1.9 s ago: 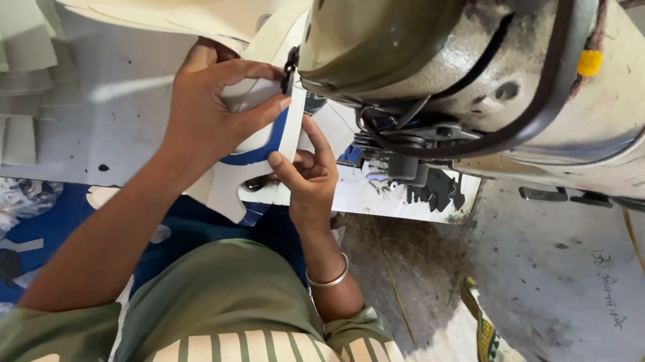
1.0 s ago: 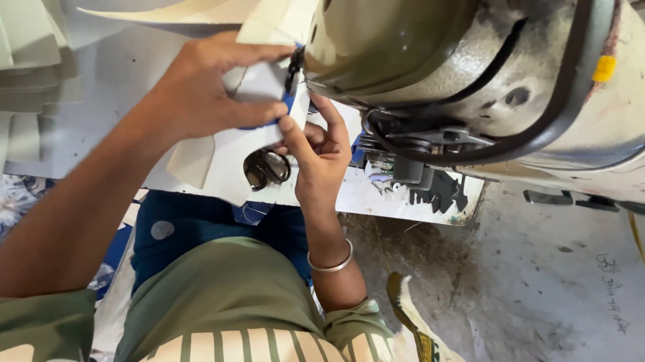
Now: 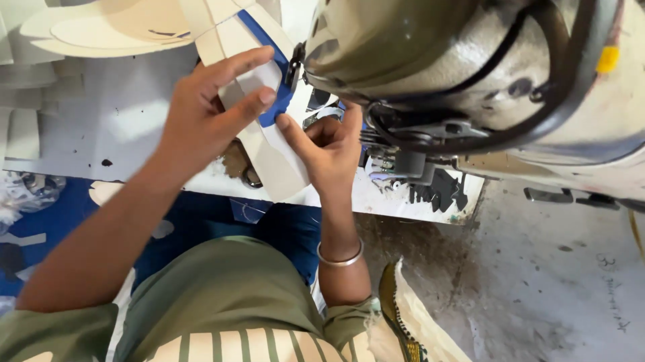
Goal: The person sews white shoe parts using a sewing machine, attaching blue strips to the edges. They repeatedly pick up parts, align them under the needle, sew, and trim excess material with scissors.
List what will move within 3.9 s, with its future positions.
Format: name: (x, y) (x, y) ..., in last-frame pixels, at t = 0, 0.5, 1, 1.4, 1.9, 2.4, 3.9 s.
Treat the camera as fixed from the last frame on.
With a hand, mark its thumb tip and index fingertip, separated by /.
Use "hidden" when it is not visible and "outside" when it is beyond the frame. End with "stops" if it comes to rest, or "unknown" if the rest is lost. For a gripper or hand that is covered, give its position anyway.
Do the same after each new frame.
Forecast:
white shoe upper: (111, 28) (111, 28) (111, 28) (121, 163) (155, 128) (140, 210) hidden
white shoe upper: (247, 75) (258, 72) (214, 53) (174, 52) (174, 52) (174, 52) (296, 159)
black scissors: (250, 176) (250, 176) (250, 176) (243, 159) (249, 210) (231, 212) (249, 161)
curved blue strip: (279, 62) (275, 49) (251, 26) (237, 29) (237, 29) (237, 29) (287, 143)
left hand: (269, 98)/(267, 55) (269, 101)/(260, 43) (273, 116)/(237, 50) (228, 177)/(205, 160) (179, 123)/(159, 108) (147, 177)/(130, 118) (275, 148)/(273, 99)
right hand: (284, 120)/(327, 91) (300, 146)/(333, 110) (348, 96)/(367, 88) (258, 165)/(275, 152) (261, 211)/(272, 211) (260, 212)/(272, 207) (354, 160)/(372, 143)

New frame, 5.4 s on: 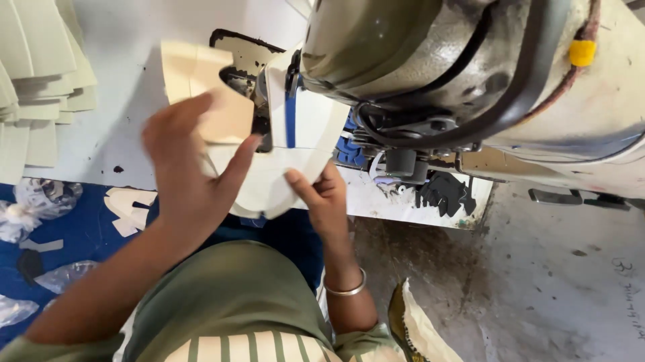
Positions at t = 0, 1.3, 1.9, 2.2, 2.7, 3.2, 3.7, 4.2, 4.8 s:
white shoe upper: (262, 146) (240, 87) (260, 41) (239, 15) (233, 16) stops
white shoe upper: hidden hidden hidden hidden hidden hidden (245, 204) (282, 176) (264, 129)
curved blue strip: (290, 109) (294, 73) (292, 43) (291, 28) (295, 30) hidden hidden hidden hidden
left hand: (258, 143)/(239, 102) (227, 79)/(204, 42) (273, 79)/(273, 30) (266, 57)/outside unknown
right hand: (294, 172)/(300, 154) (311, 100)/(308, 119) (329, 108)/(317, 104) (335, 84)/(326, 86) (295, 159)/(290, 162) (257, 189)/(259, 184) (291, 225)/(297, 190) (308, 187)/(311, 168) (300, 168)/(290, 166)

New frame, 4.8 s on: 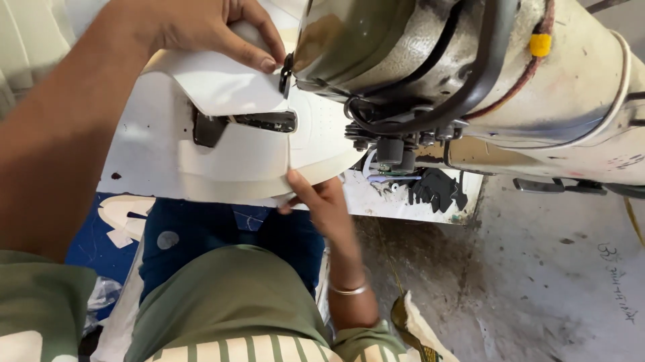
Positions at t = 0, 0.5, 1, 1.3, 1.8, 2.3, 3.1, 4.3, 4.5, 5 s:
white shoe upper: (267, 136) (277, 133) (283, 139) (292, 145) (289, 143) (283, 143) (289, 145) (266, 136) (263, 135) (253, 133)
curved blue strip: hidden hidden hidden hidden hidden (314, 177) (330, 188) (272, 169) (270, 163) (265, 165)
left hand: (269, 73)/(282, 58) (272, 85)/(287, 72) (264, 125)/(263, 107) (272, 132)/(273, 108) (275, 129)/(277, 110) (271, 129)/(274, 109) (270, 129)/(274, 110) (274, 125)/(268, 107) (273, 122)/(268, 104) (270, 119)/(265, 95)
right hand: (299, 172)/(290, 171) outside outside (400, 119)/(399, 114) (408, 124)/(413, 121) (324, 167)/(328, 152) (322, 192)/(346, 181) (284, 164)/(290, 146) (282, 162)/(297, 157) (273, 171)/(291, 141)

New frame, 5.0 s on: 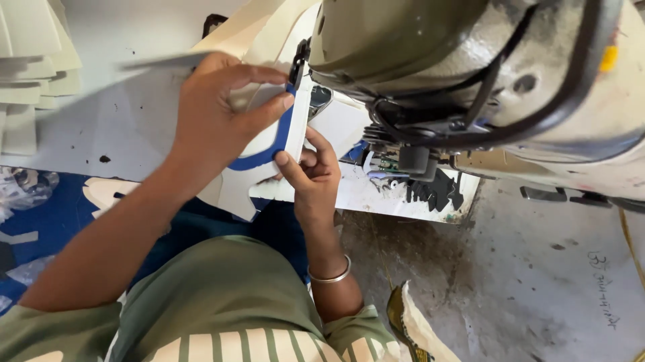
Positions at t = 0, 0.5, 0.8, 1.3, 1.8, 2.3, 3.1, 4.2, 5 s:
white shoe upper: (222, 42) (222, 42) (222, 42) (222, 42) (222, 42) (222, 42) (222, 42) (210, 160) hidden
white shoe upper: (264, 116) (264, 99) (260, 90) (259, 89) (264, 64) (259, 90) (256, 61) (210, 49) (210, 49)
black scissors: (271, 170) (271, 170) (271, 170) (271, 170) (271, 170) (271, 170) (271, 170) (274, 185) (270, 152)
curved blue strip: (275, 149) (273, 138) (273, 127) (287, 97) (296, 52) (289, 70) (289, 31) (257, 22) (257, 22)
left hand: (285, 101)/(281, 75) (283, 101)/(268, 72) (281, 100)/(282, 54) (276, 102)/(292, 39) (280, 79)/(289, 9) (279, 110)/(278, 64) (284, 92)/(271, 31) (211, 133)/(187, 96) unknown
right hand: (281, 156)/(299, 126) (277, 147)/(305, 114) (279, 137)/(308, 103) (291, 114)/(313, 89) (305, 101)/(313, 84) (299, 135)/(334, 96) (351, 116)/(366, 117) (260, 219)/(284, 209) (329, 159)/(345, 149)

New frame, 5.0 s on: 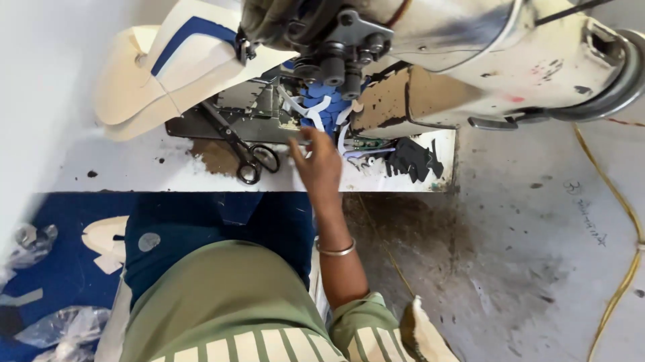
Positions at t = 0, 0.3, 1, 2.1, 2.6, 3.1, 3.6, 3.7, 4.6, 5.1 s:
white shoe upper: (176, 72) (176, 72) (240, 151) (254, 138) (252, 138) (219, 129) (207, 108) (205, 103) (218, 58) (194, 38)
curved blue strip: (193, 25) (193, 25) (221, 106) (246, 104) (239, 87) (242, 94) (239, 80) (239, 75) (247, 55) (245, 30)
right hand: (290, 141)/(303, 130) (312, 129)/(323, 116) (261, 168)/(267, 136) (300, 126)/(309, 118) (290, 120)/(296, 116) (255, 139)/(254, 132) (269, 105)/(279, 86) (268, 97)/(281, 78) (273, 93)/(268, 91) (301, 79)/(300, 84)

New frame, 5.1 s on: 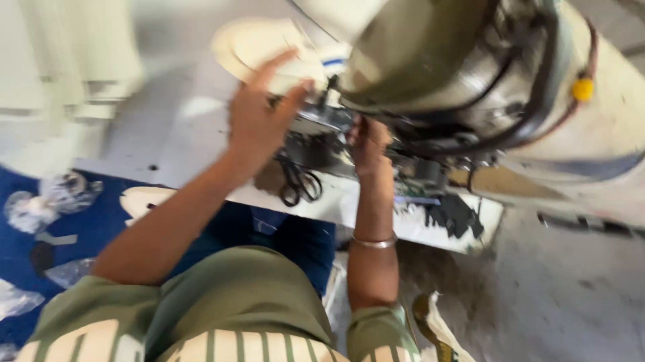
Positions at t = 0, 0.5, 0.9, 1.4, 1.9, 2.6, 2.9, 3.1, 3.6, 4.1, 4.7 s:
white shoe upper: hidden hidden hidden (267, 220) (312, 188) (314, 141) (306, 134) (307, 142) (321, 149) (322, 163) (317, 151)
black scissors: hidden (235, 157) (224, 170) hidden hidden hidden (318, 176) (318, 176) (318, 176) (318, 176) hidden
right hand: (370, 113)/(366, 118) (254, 164)/(262, 151) (257, 167)/(270, 155) (344, 259)/(324, 210) (351, 205)/(350, 183) (358, 172)/(346, 165) (641, 257)/(614, 238) outside outside (376, 165)/(399, 160) (298, 271)/(313, 256)

